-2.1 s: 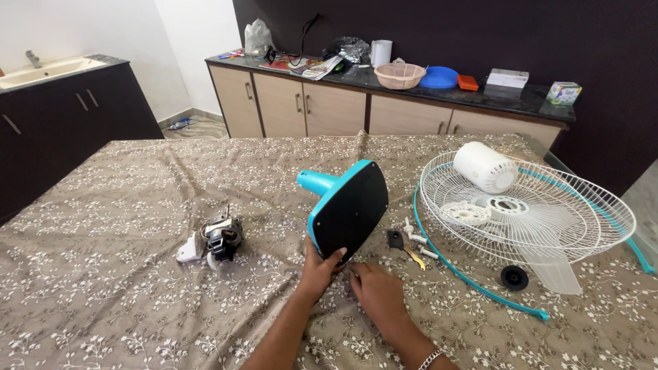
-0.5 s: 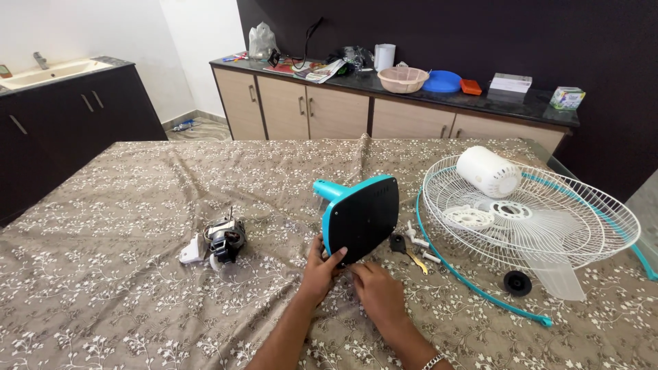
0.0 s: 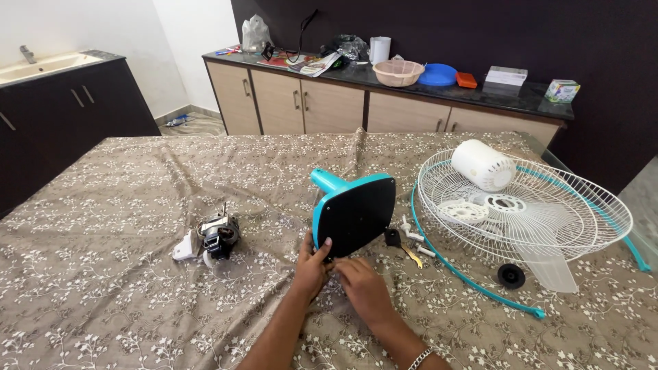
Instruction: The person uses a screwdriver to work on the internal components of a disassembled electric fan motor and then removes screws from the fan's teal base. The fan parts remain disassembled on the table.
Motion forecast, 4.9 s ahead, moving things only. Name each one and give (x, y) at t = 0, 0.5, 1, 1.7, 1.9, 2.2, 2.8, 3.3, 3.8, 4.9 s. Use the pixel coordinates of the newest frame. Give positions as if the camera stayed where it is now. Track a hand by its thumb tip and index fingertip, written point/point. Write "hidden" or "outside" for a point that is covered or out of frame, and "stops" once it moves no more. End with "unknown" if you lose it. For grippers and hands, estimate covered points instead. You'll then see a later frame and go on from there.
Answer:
green and black handled screwdriver: (335, 264) (336, 266) (337, 273) (339, 283) (346, 279) (346, 272) (349, 270) (341, 266) (355, 269) (375, 248)
left hand: (328, 239)/(318, 226) (325, 243)/(314, 227) (327, 242)/(317, 227) (324, 238)/(314, 226) (326, 239)/(315, 226) (327, 238)/(315, 224) (328, 238)/(320, 225) (319, 236)/(316, 225) (329, 241)/(319, 229) (308, 234)/(299, 224)
right hand: (338, 277)/(337, 265) (343, 279)/(339, 266) (335, 277)/(333, 267) (339, 285)/(333, 273) (340, 281)/(336, 270) (338, 274)/(336, 265) (342, 274)/(341, 262) (340, 277)/(339, 267) (345, 266)/(349, 265) (366, 256)/(369, 252)

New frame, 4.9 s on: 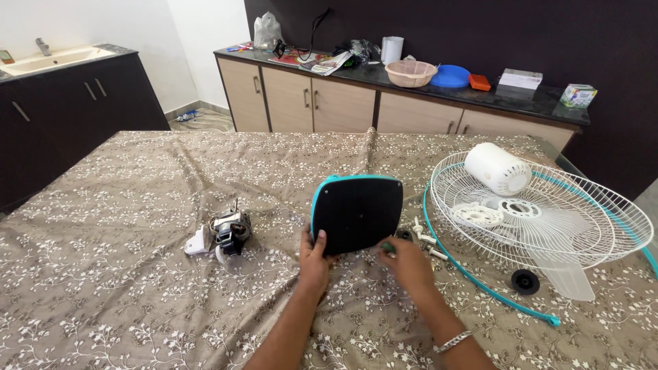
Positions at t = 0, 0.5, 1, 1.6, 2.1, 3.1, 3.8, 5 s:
teal fan base with black bottom plate: (357, 214) (352, 213) (352, 213) (351, 212) (351, 212) (336, 205) (339, 211) (313, 215)
green and black handled screwdriver: (388, 248) (405, 251) (423, 252) (417, 257) (412, 249) (414, 250) (391, 252) (381, 250)
left hand: (321, 231)/(312, 221) (312, 229)/(306, 219) (311, 228)/(305, 220) (311, 229)/(306, 221) (309, 228)/(304, 219) (304, 228)/(301, 222) (342, 238)/(322, 228) (338, 235)/(337, 231)
right hand: (378, 256)/(381, 252) (400, 259)/(402, 252) (419, 258)/(419, 254) (420, 269)/(416, 256) (408, 258)/(408, 251) (397, 260)/(405, 247) (376, 262)/(382, 251) (379, 249)/(381, 254)

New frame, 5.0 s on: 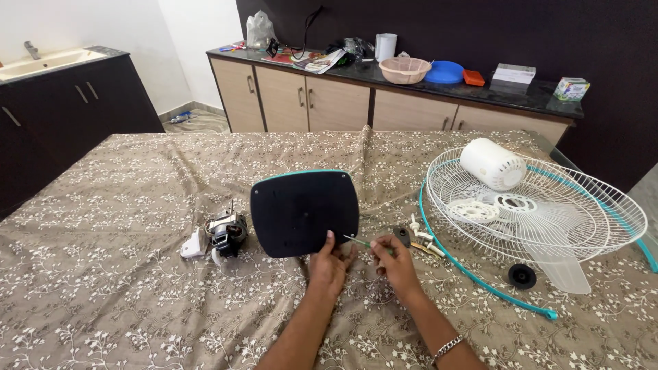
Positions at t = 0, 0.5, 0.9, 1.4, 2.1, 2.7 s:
teal fan base with black bottom plate: (305, 213) (303, 209) (304, 210) (316, 207) (325, 209) (327, 209)
green and black handled screwdriver: (374, 246) (373, 259) (373, 267) stops
left hand: (331, 233)/(330, 228) (325, 231)/(320, 228) (332, 237)/(323, 227) (338, 239)/(329, 229) (342, 242)/(333, 227) (344, 243)/(335, 229)
right hand: (373, 245)/(375, 250) (373, 250)/(362, 252) (371, 255)/(360, 261) stops

